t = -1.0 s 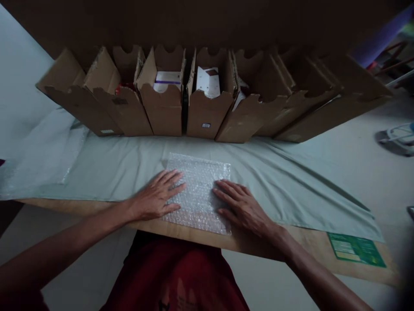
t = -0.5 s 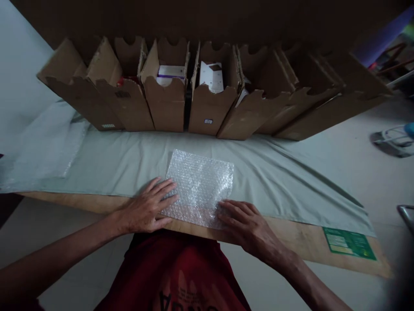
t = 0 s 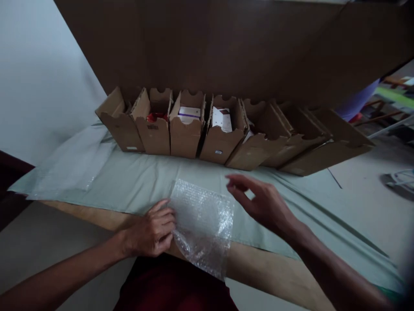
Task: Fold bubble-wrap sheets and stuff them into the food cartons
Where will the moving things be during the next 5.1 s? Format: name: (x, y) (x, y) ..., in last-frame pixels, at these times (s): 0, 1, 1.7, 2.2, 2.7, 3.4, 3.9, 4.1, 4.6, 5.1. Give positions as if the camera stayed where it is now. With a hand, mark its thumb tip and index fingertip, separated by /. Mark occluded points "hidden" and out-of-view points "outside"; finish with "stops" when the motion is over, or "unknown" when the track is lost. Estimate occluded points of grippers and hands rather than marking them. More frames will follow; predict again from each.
small bubble-wrap sheet: (202, 225) (200, 238) (200, 238) (200, 238) (201, 236) (206, 222) (204, 220) (204, 221) (210, 231) (303, 143)
carton of white-and-purple boxes: (187, 126) (230, 179) (246, 174) (257, 172) stops
left hand: (171, 232)/(175, 235) (187, 192)/(179, 168) (206, 184)/(201, 182) (174, 221)/(186, 207) (160, 255)/(180, 236) (177, 213)/(174, 218) (175, 211)/(173, 200) (177, 209)/(174, 209) (179, 210)/(175, 196) (233, 134)/(235, 119)
right hand: (229, 186)/(222, 178) (301, 175)/(298, 180) (276, 197)/(287, 172) (258, 247)/(257, 222) (236, 280)/(226, 275) (238, 241)/(241, 228) (238, 230)/(244, 219) (234, 225)/(237, 216) (255, 238)/(254, 232) (375, 168)/(381, 158)

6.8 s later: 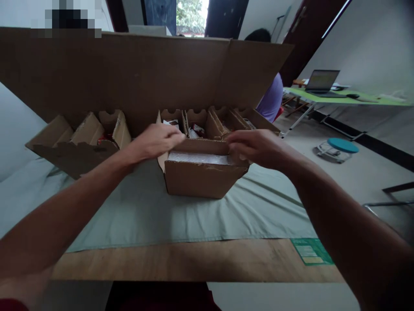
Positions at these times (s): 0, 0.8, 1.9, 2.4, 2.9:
small bubble-wrap sheet: (199, 159) (172, 178) (104, 191) (121, 182) (136, 154)
carton of white-and-purple boxes: (201, 171) (177, 190) (115, 198) (124, 188) (137, 163)
left hand: (183, 138)/(177, 148) (140, 204)/(134, 182) unknown
right hand: (232, 146)/(226, 148) (202, 196)/(204, 183) (140, 170)/(140, 156) (145, 174)/(147, 161) (155, 192)/(153, 182)

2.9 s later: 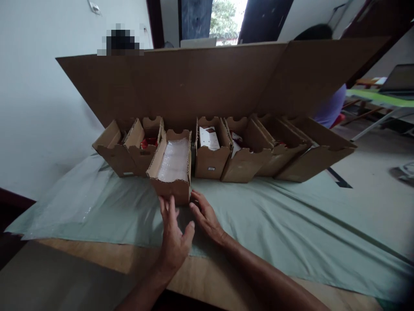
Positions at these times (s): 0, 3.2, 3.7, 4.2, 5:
small bubble-wrap sheet: (175, 161) (182, 133) stops
carton of white-and-purple boxes: (173, 169) (181, 148) stops
long bubble-wrap sheet: (65, 200) (65, 200) (64, 193) (78, 212) (172, 252)

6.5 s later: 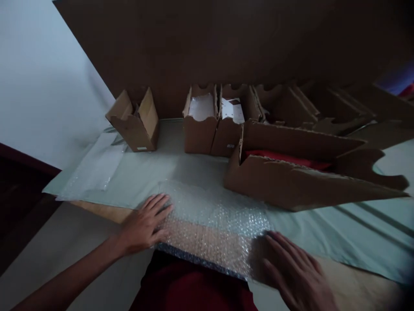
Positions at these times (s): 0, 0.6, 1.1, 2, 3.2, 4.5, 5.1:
long bubble-wrap sheet: (210, 230) (209, 232) (215, 222) (207, 208) (206, 213) (198, 200) (189, 193)
left hand: (167, 227)/(176, 207) (151, 235)/(167, 230) (159, 211)/(157, 213) (165, 198)/(161, 187) (169, 223)/(178, 209) (171, 229)/(192, 219) (177, 218)/(180, 219)
right hand: (265, 260)/(262, 235) (270, 281)/(259, 267) (274, 262)/(276, 248) (262, 228)/(267, 227) (253, 253)/(246, 228) (194, 255)/(189, 253) (198, 219)/(193, 220)

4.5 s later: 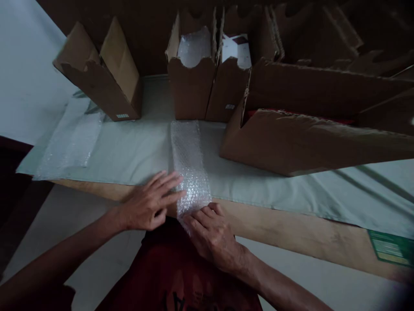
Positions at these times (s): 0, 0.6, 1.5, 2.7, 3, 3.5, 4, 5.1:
long bubble-wrap sheet: (190, 171) (183, 164) (183, 159) (185, 166) (186, 166) (188, 165) (189, 171) (191, 177)
left hand: (164, 201)/(185, 190) (169, 190)/(172, 190) (167, 178)/(169, 165) (170, 185)/(171, 189) (172, 180)/(174, 177) (173, 177)/(174, 172) (175, 184)/(180, 176) (189, 181)/(187, 169)
right hand: (187, 223)/(182, 221) (191, 189)/(187, 191) (198, 185)/(197, 167) (192, 184)/(190, 183) (196, 183)/(192, 177) (195, 196)/(189, 187) (196, 182)/(186, 179) (200, 193)/(197, 180)

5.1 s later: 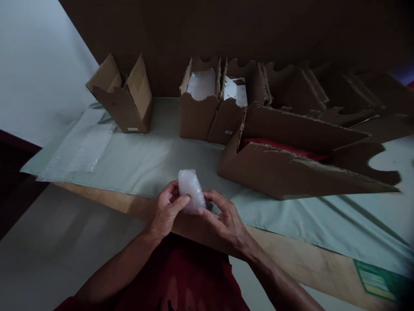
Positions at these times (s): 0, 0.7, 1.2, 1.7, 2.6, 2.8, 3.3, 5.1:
carton of red packets: (298, 157) (298, 157) (299, 172) (298, 173) (290, 164) (279, 162) (211, 162) (143, 158)
long bubble-wrap sheet: (191, 192) (283, 217) (398, 141) (253, 153) (252, 148) (249, 148) (186, 161) (127, 175)
left hand: (190, 196)/(188, 183) (230, 184)/(235, 164) (233, 173)/(254, 172) (227, 176)/(253, 171) (249, 166)/(233, 134) (261, 165)/(250, 151) (183, 179)/(186, 175) unknown
right hand: (198, 208)/(197, 195) (296, 214)/(289, 202) (405, 133)/(402, 124) (255, 145)/(254, 143) unknown

